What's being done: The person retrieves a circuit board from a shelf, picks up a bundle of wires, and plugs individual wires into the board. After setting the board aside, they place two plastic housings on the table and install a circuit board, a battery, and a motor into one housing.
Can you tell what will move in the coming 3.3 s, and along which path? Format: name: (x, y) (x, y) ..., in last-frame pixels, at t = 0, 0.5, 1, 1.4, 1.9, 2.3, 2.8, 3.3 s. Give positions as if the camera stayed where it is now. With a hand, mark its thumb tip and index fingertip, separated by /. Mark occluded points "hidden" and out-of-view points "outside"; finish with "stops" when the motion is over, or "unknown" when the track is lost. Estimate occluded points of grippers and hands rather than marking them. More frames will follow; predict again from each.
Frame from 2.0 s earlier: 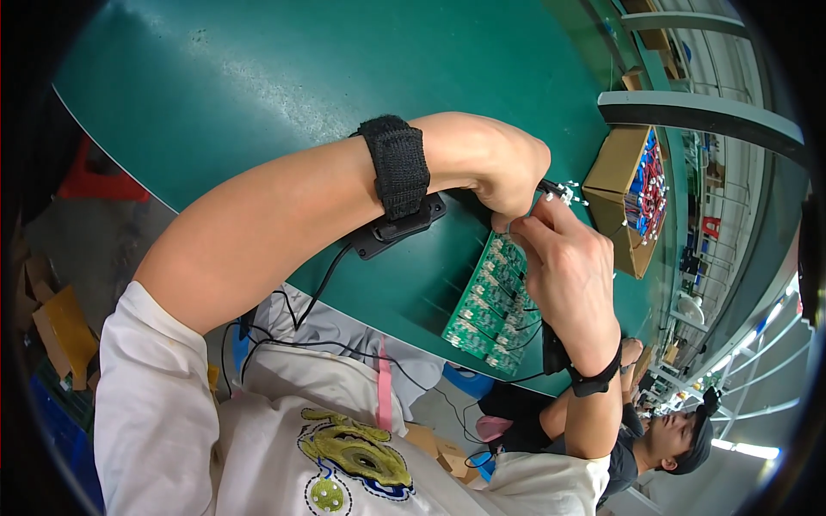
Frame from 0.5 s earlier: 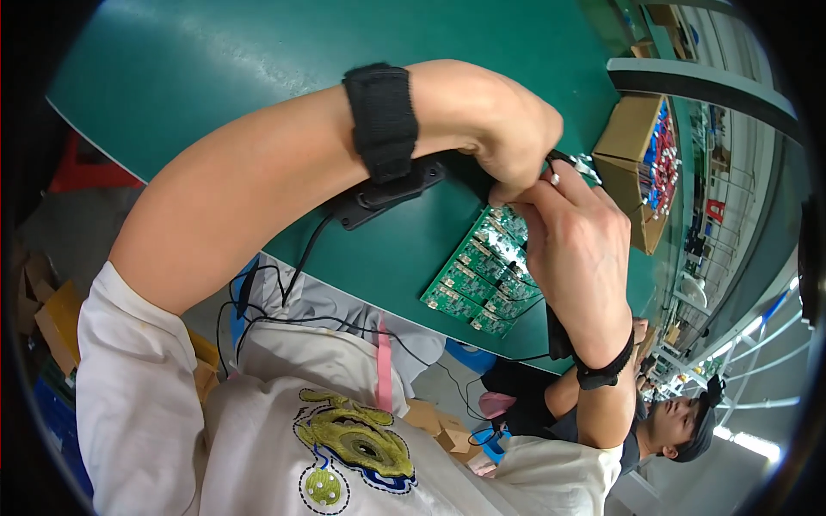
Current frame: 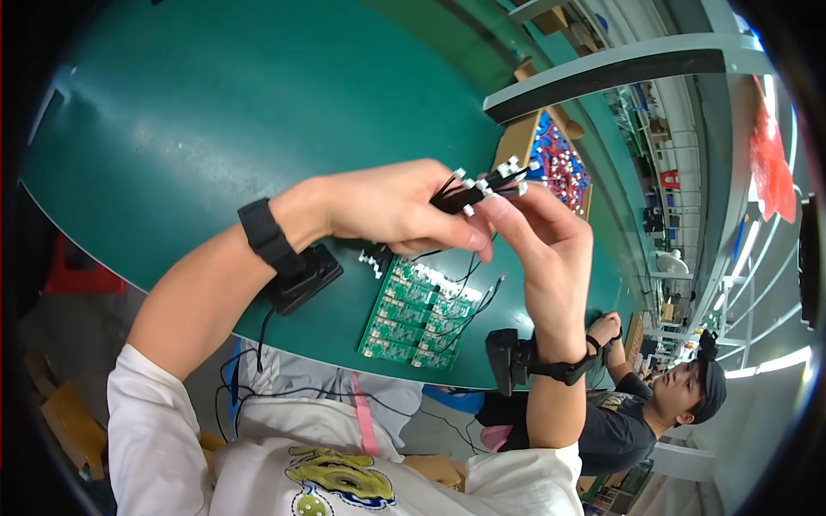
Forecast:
bundle of black wires with white plugs: (454, 199) (461, 185) (430, 163) (440, 195) (453, 221) (462, 221) stops
single black wire with white plugs: (480, 191) (506, 211) (528, 277) (434, 286) (424, 266) (423, 261) (418, 269) (417, 267)
left hand: (484, 244)/(476, 258) (495, 209)/(490, 259) (468, 142)/(479, 185) (423, 235)/(406, 227) (404, 255)/(399, 241) (406, 253)/(406, 235) (407, 246)/(390, 233) (396, 245)/(384, 237)
right hand: (495, 204)/(490, 197) (532, 212)/(530, 198) (550, 267)/(553, 246) (436, 294)/(433, 288) (432, 285)/(425, 281) (430, 283)/(422, 279) (442, 285)/(418, 273) (429, 279)/(423, 274)

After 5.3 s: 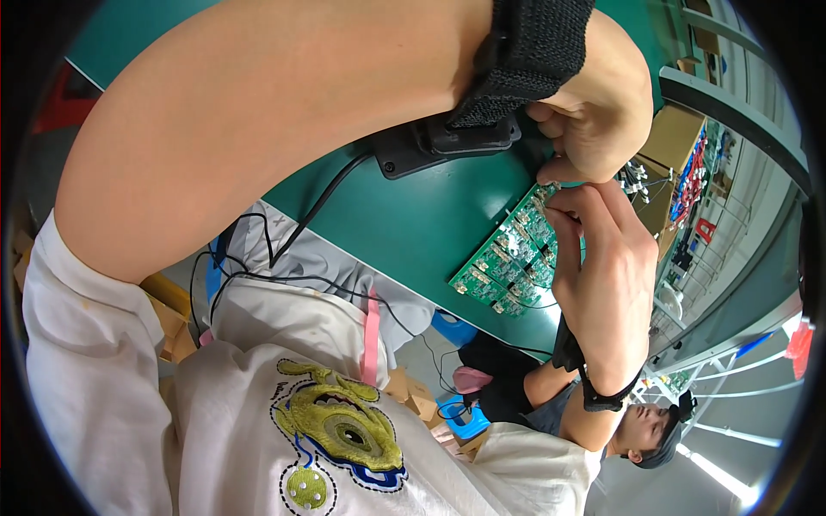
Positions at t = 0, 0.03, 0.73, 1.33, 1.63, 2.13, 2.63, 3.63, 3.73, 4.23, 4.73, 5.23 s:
bundle of black wires with white plugs: (630, 178) (630, 179) (635, 170) (632, 185) (632, 183) (626, 157) (605, 185) (613, 195) (615, 193) (587, 158) (661, 180) (674, 165)
single black wire with white plugs: (558, 203) (557, 202) (571, 210) (581, 218) (585, 218) (593, 210) (601, 218) (597, 210) (593, 205) (603, 199) (595, 196) (587, 194)
single black wire with white plugs: hidden hidden hidden hidden hidden hidden hidden hidden hidden hidden (653, 203) (679, 235)
left hand: (532, 134)/(505, 110) (532, 134)/(505, 110) (517, 129)/(481, 101) (533, 133)/(506, 105) (536, 137)/(510, 110) (541, 127)/(519, 104) (543, 164)/(526, 141) (551, 170)/(515, 158) (560, 177)/(521, 170) (542, 179)/(532, 150) (651, 232)/(616, 247) (699, 198)/(651, 236)
right hand: (562, 218)/(560, 204) (563, 222)/(560, 205) (571, 216)/(567, 198) (569, 214)/(568, 201) (566, 207)/(567, 194) (592, 270)/(595, 254) (550, 216)/(527, 242) (543, 202)/(528, 245) (542, 201)/(527, 245) (552, 210)/(534, 239) (677, 227)/(659, 211) (702, 263)/(695, 241)

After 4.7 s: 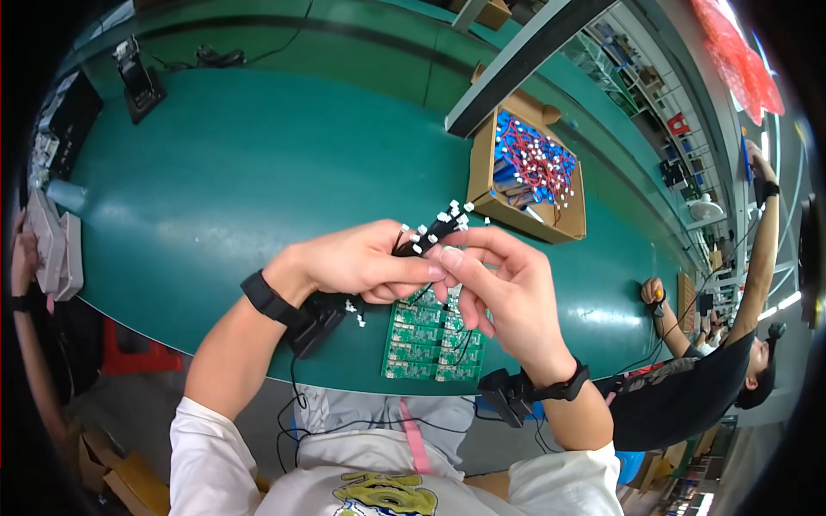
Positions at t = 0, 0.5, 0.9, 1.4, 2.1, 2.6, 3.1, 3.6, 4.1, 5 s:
bundle of black wires with white plugs: (423, 240) (396, 239) (371, 195) (432, 248) (438, 252) (442, 249) (450, 244) (440, 246) (410, 190) (391, 201)
single black wire with white plugs: (431, 255) (439, 263) (474, 313) (443, 282) (438, 285) (457, 291) (453, 291) (450, 292) (455, 298) hidden
left hand: (439, 273)/(437, 297) (438, 227)/(440, 275) (383, 158)/(392, 190) (405, 296)/(394, 281) (411, 303)/(409, 277) (411, 300)/(410, 273) (419, 290)/(411, 270) (414, 295)/(403, 274) (436, 221)/(421, 231) (420, 212)/(412, 239)
right hand: (450, 253)/(442, 254) (478, 253)/(465, 247) (475, 314)/(477, 318) (439, 330)/(432, 329) (435, 331)/(428, 330) (433, 324)/(427, 321) (433, 319)/(422, 318) (431, 321)/(419, 319) (481, 327)/(478, 313) (444, 236)/(468, 161)

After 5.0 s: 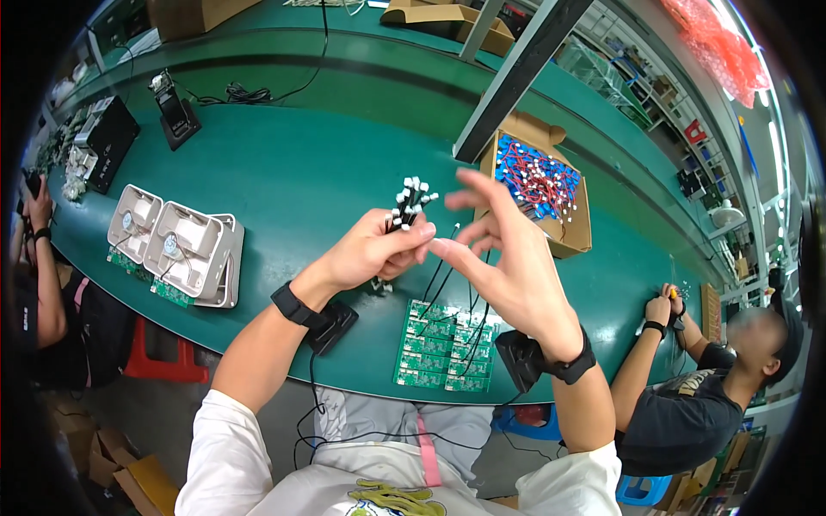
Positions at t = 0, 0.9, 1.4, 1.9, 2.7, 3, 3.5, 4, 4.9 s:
bundle of black wires with white plugs: (401, 222) (305, 102) (231, 140) stops
large green circuit board panel: (445, 347) (445, 347) (449, 347) (399, 294) (266, 134) stops
white plastic housing with motor: (185, 248) (185, 248) (185, 248) (185, 248) (185, 248) (194, 253) (359, 304) (471, 334) (484, 346)
white plastic housing with motor: (227, 273) (227, 273) (227, 273) (227, 273) (227, 273) (234, 296) (379, 348) (457, 375) hidden
stacked white plastic housings: (133, 222) (133, 222) (133, 222) (133, 222) (133, 222) (146, 224) (267, 243) (391, 227) (411, 235)
small green circuit board: (172, 294) (172, 294) (172, 294) (172, 294) (172, 294) (177, 298) (327, 351) (436, 372) (425, 300)
left hand: (424, 229)/(419, 254) (304, 112)/(300, 114) (373, 244)/(371, 205) (315, 370)/(292, 343) (112, 216)/(127, 216) (136, 222)/(146, 218) (245, 232)/(255, 223) (345, 191)/(340, 180) (416, 296)/(415, 286)
right hand: (441, 247)/(461, 182) (537, 306)/(543, 281) (482, 343)/(490, 321) (453, 275)/(459, 279) (304, 158)/(326, 133) (258, 326)/(218, 239) (390, 366)/(386, 295) (461, 385)/(493, 333) (512, 317)/(505, 312)

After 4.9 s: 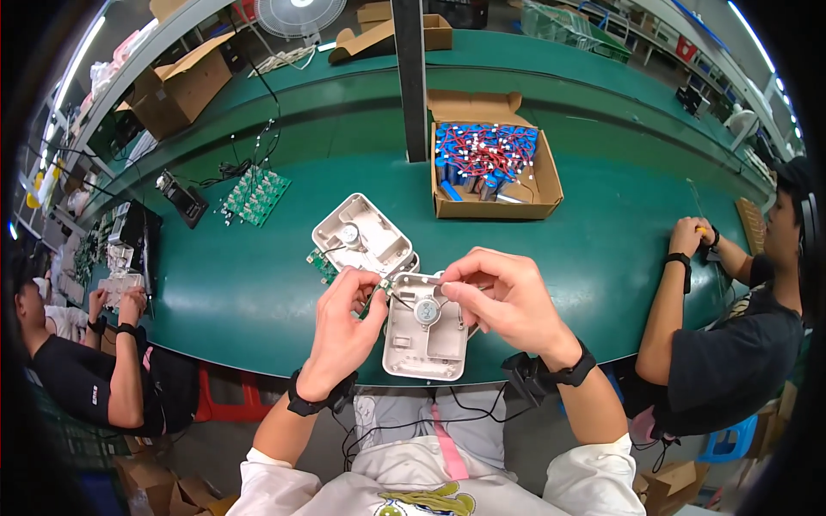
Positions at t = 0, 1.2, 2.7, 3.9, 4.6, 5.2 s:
small green circuit board: (378, 292) (419, 283) (422, 284) (411, 289) stops
blue cylindrical battery: hidden hidden hidden (540, 189) (479, 288) (465, 301)
left hand: (381, 292)/(378, 283) (425, 295)/(425, 277) (429, 296)/(430, 278) stops
right hand: (448, 288)/(444, 285) (452, 284)/(456, 279) (451, 287)/(454, 283) (557, 157)/(551, 152) (518, 236)/(504, 239) (503, 263)/(497, 262)

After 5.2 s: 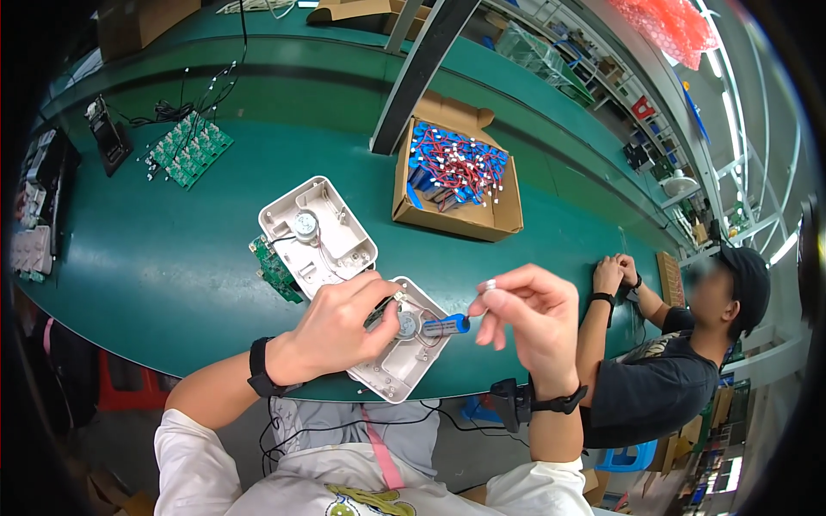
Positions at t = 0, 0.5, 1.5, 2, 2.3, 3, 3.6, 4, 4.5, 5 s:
white plastic housing with motor: (401, 339) (401, 339) (401, 339) (401, 339) (401, 339) (406, 325) (503, 320) (521, 302) stops
small green circuit board: (385, 306) (389, 305) (367, 289) (397, 295) (392, 298) (388, 358) (514, 349) (521, 327) stops
blue cylindrical battery: (445, 326) (433, 337) (412, 354) (418, 354) (415, 342) (425, 314) (515, 314) (530, 296) stops
left hand: (390, 307)/(398, 292) (390, 306)/(402, 290) (397, 320)/(402, 292) (392, 313)/(407, 288) (389, 307)/(406, 284) (378, 340)/(373, 336) (340, 345)/(330, 317) (350, 320)/(340, 302) (350, 330)/(342, 317) (358, 334)/(353, 325)
right hand: (491, 292)/(484, 290) (429, 308)/(430, 314) (424, 316)/(419, 320) (426, 324)/(433, 302) (420, 360)/(455, 294) (384, 393)/(435, 349) (484, 361)/(509, 364) (498, 348)/(513, 333) (450, 338)/(443, 328) (439, 326)/(426, 320)

